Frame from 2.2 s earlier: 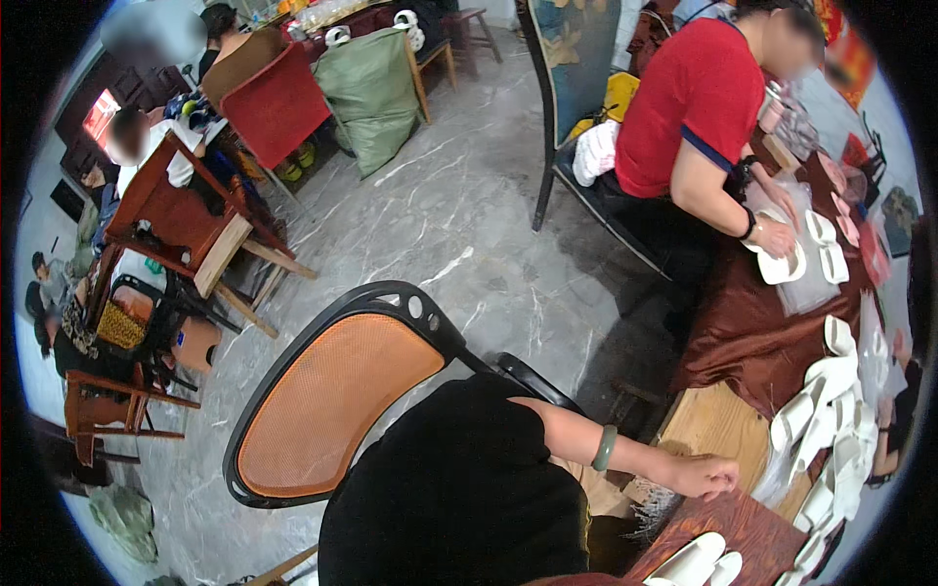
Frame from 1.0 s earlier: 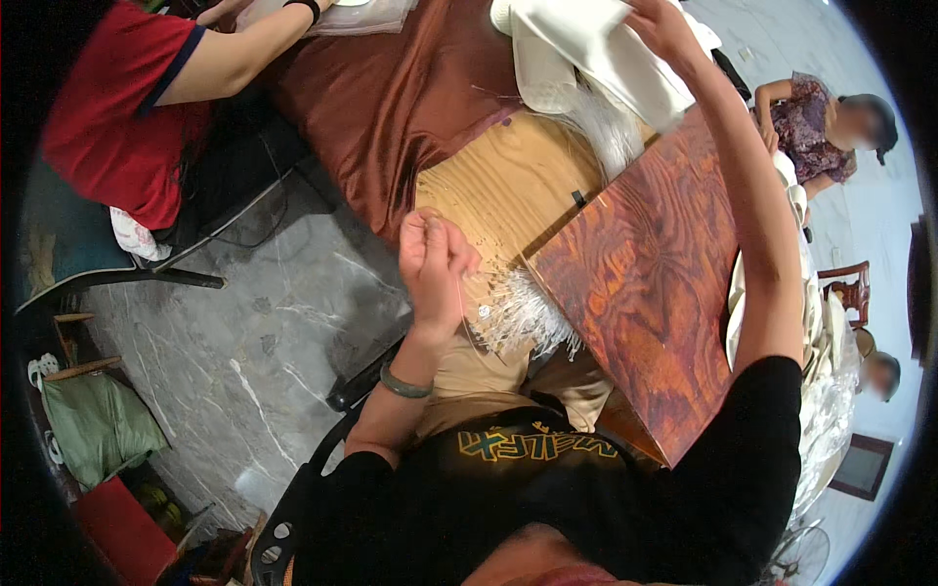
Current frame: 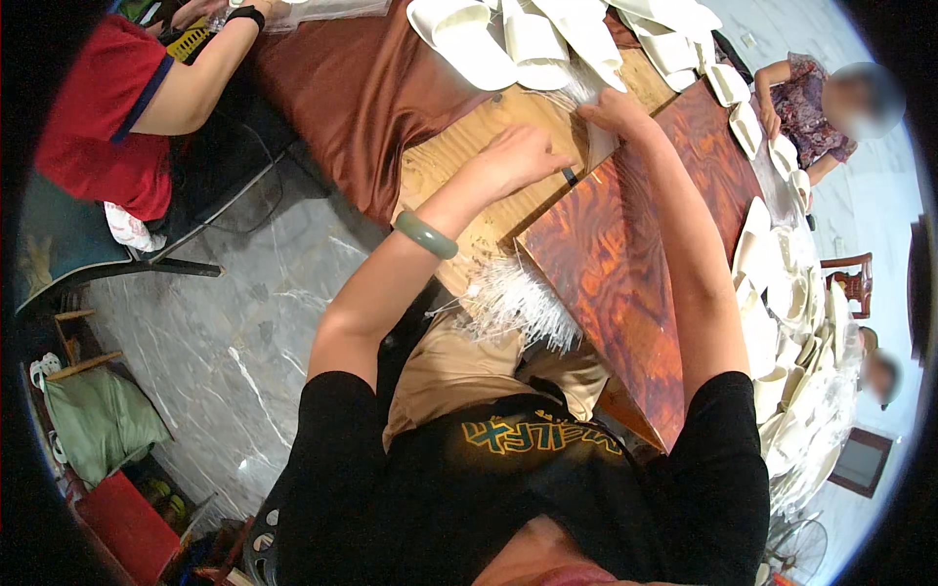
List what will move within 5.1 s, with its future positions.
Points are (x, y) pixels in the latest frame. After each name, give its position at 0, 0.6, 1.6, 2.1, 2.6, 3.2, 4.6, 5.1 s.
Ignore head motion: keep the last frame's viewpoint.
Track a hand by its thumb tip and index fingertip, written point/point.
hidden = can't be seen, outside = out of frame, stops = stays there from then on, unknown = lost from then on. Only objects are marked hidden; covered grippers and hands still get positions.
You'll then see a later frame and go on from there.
pair of white slippers: (577, 32) (577, 32) outside outside hidden hidden hidden hidden
bundle of white plastic ties: (525, 290) (522, 261) (509, 227) (499, 227) (507, 200) (495, 213) stops
black ribbon: (569, 176) hidden (514, 222) (487, 227) (496, 206) hidden (504, 215) (504, 215)
left hand: (572, 162)/(538, 162) (614, 180)/(587, 184) (563, 188)/(554, 193) (559, 188)/(552, 184) (578, 165)/(547, 146) (808, 306)/(788, 311) (704, 320)/(706, 313) (661, 243)/(674, 246)
right hand: (577, 110)/(604, 107) (568, 95)/(586, 110) (527, 38)/(556, 36) (561, 138)/(566, 130) (633, 101)/(636, 68) (770, 363)/(755, 296) (665, 334)/(660, 329) (654, 299)/(639, 289)

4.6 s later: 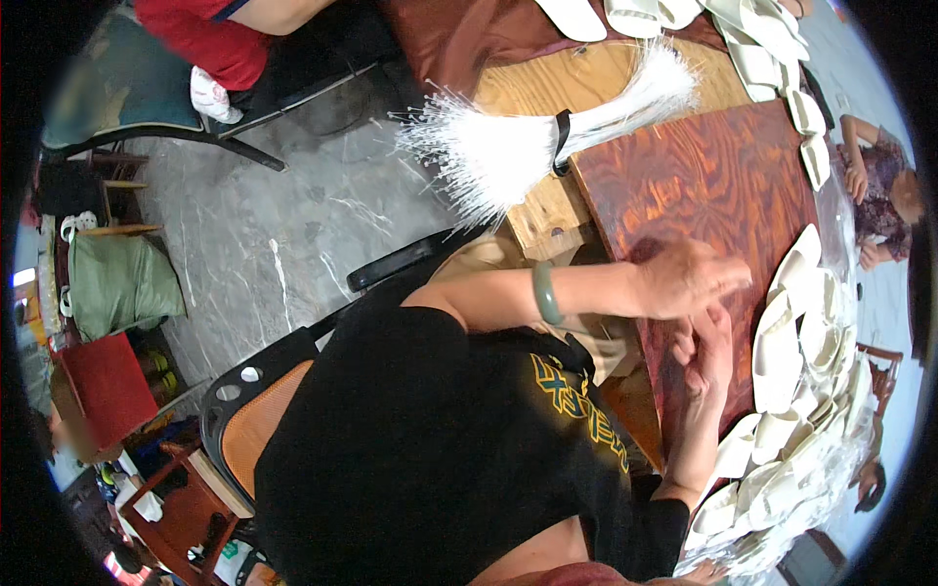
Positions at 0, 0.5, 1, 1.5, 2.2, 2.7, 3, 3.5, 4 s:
bundle of white plastic ties: (554, 139) (554, 139) (554, 139) (553, 134) (526, 66) (536, 89) (570, 126) (590, 125) (600, 134)
black ribbon: (561, 141) (561, 141) (561, 141) (555, 106) (546, 60) (605, 72) (621, 91) (638, 86) (627, 88)
left hand: (734, 295)/(738, 289) (702, 189)/(714, 200) (654, 216)/(671, 186) (547, 147)/(565, 106) (517, 54)/(538, 75) (541, 105)/(550, 88) (580, 109)/(589, 60) (619, 88)/(620, 97) (596, 57)/(595, 61)
right hand: (692, 304)/(688, 299) (688, 250)/(675, 238) (681, 243)/(663, 238) (675, 243)/(655, 233) (600, 108)/(589, 105) (634, 72)/(626, 69) (643, 92)/(633, 88) (659, 96)/(651, 94) (680, 105)/(668, 100)

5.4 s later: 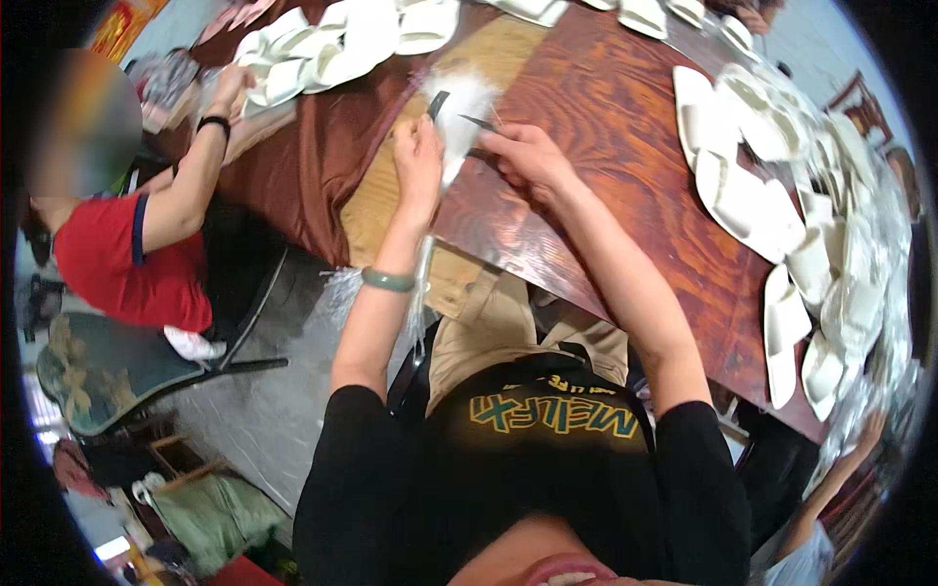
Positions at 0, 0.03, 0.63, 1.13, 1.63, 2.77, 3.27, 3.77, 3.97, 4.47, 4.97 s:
black ribbon: (454, 117) (446, 119) hidden hidden (404, 157) (419, 162) (444, 172) (438, 174) (444, 166) (417, 175) (425, 184)
left hand: (425, 122)/(431, 129) (420, 117)/(429, 127) (430, 137)/(440, 128) (420, 140)/(417, 148) (387, 131)/(391, 139) (396, 155)/(403, 135) (345, 170)/(345, 182) (348, 142)/(355, 159) (395, 161)/(393, 163) (400, 148)/(406, 166) (411, 169)/(421, 171)
right hand: (478, 137)/(477, 149) (484, 144)/(485, 159) (429, 136)/(425, 137) (413, 128)/(415, 146) (419, 137)/(419, 147) (432, 145)/(428, 144) (529, 140)/(532, 136) (468, 145)/(474, 145) (457, 135)/(459, 152) (418, 167)/(411, 167) (452, 214)/(453, 220)

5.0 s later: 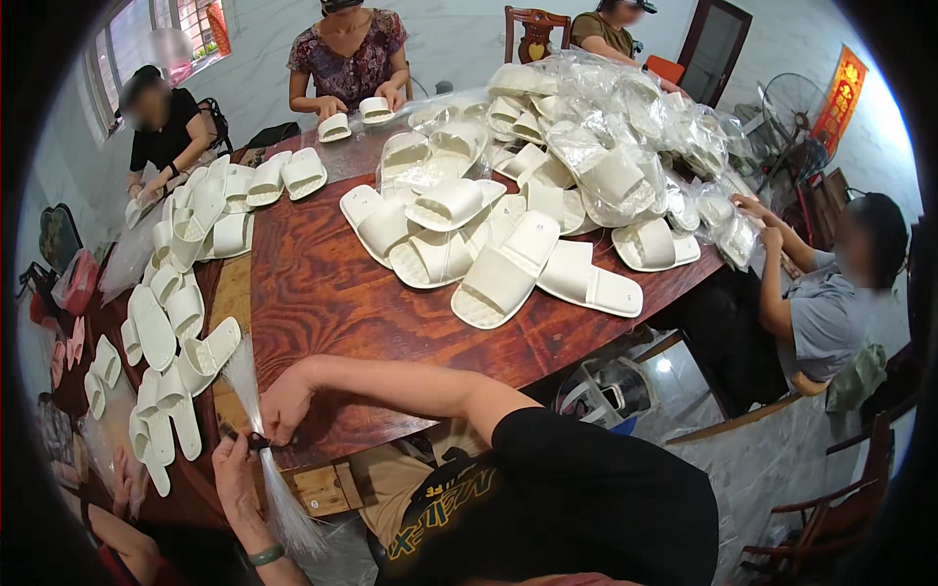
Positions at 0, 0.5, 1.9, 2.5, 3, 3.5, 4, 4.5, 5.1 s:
black ribbon: (255, 439) (254, 437) (274, 465) hidden hidden hidden (253, 448) stops
single thin plastic tie: hidden hidden hidden hidden (499, 344) (509, 333) (518, 322) (510, 328) (500, 336)
left hand: (241, 435)/(249, 431) (251, 445)/(245, 433) (281, 473)/(261, 448) (293, 463)/(262, 415) unknown
right hand: (282, 447)/(288, 449) (249, 427)/(251, 433) (256, 429)/(259, 423) (472, 384)/(470, 383) (511, 346)/(501, 348) (508, 346)/(500, 347) (511, 331)/(504, 336) (519, 334)/(511, 338) (511, 339)/(504, 341)

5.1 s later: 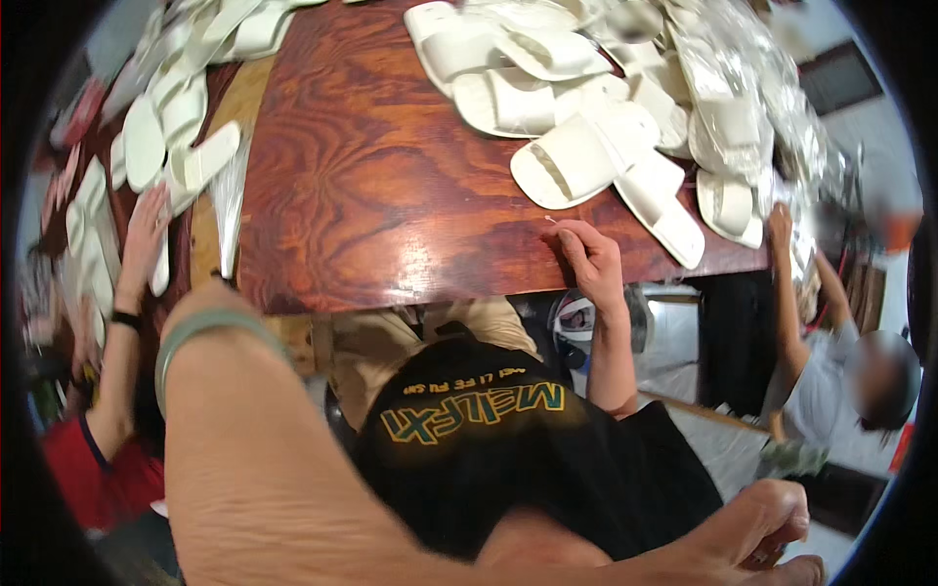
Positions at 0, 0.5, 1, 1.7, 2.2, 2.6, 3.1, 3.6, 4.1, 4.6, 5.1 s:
single thin plastic tie: (553, 223) (537, 227) (529, 222) (555, 223) hidden hidden hidden hidden (361, 96) (349, 111) (355, 127)
left hand: outside/(496, 535) (615, 579)/(636, 540) (647, 571)/(648, 546) (699, 548)/(688, 529) (720, 464)/(700, 455) (705, 337)/(673, 345) (388, 112)/(383, 114) (333, 93)/(308, 77) (330, 103)/(273, 92) (342, 101)/(289, 93) (345, 104)/(297, 98)
right hand: (564, 232)/(554, 230) (552, 239)/(543, 235) (551, 236)/(543, 230) (567, 233)/(559, 228) (567, 226)/(556, 225) (585, 230)/(573, 226) (568, 214)/(561, 212) (360, 115)/(358, 130) (375, 102)/(366, 118) (358, 116)/(355, 131) (367, 137)/(365, 154)

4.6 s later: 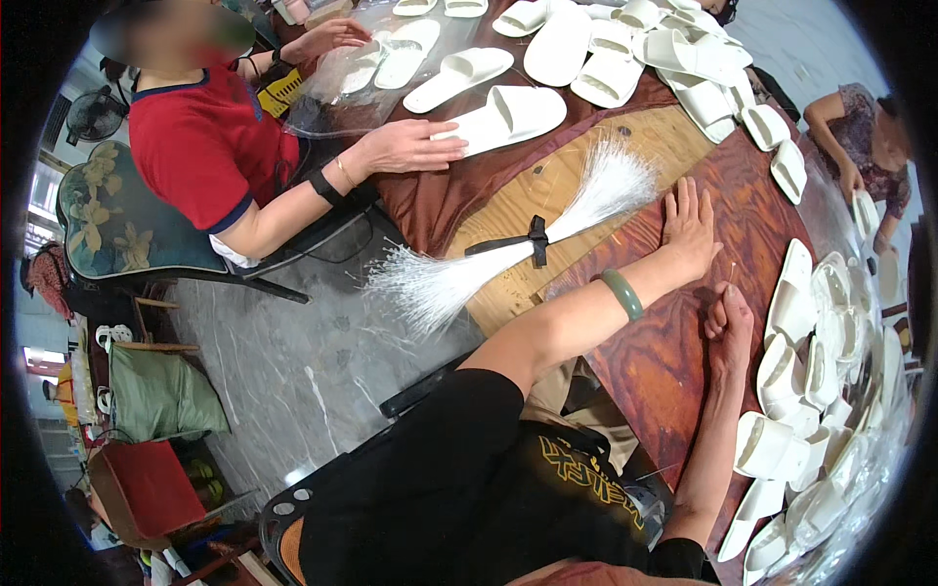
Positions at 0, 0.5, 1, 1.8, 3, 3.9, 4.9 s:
single thin plastic tie: (731, 274) (726, 291) (714, 477) hidden hidden hidden hidden
white slide slipper: (818, 366) (818, 366) (818, 366) (815, 370) (715, 312) (715, 327) (715, 327)
white slide slipper: (771, 448) (771, 448) (771, 448) (771, 448) (664, 364) (669, 361) (685, 380)
left hand: (719, 244)/(702, 188) (718, 248)/(701, 197) (703, 235)/(690, 187) (801, 363)/(785, 345) (641, 313)/(676, 259) (647, 319)/(667, 307) (655, 287)/(660, 281)
right hand: (732, 285)/(718, 287) (724, 308)/(709, 310) (708, 491)/(712, 485) (746, 478)/(749, 472) (721, 413)/(724, 398) (684, 365)/(680, 356) (696, 400)/(697, 388)

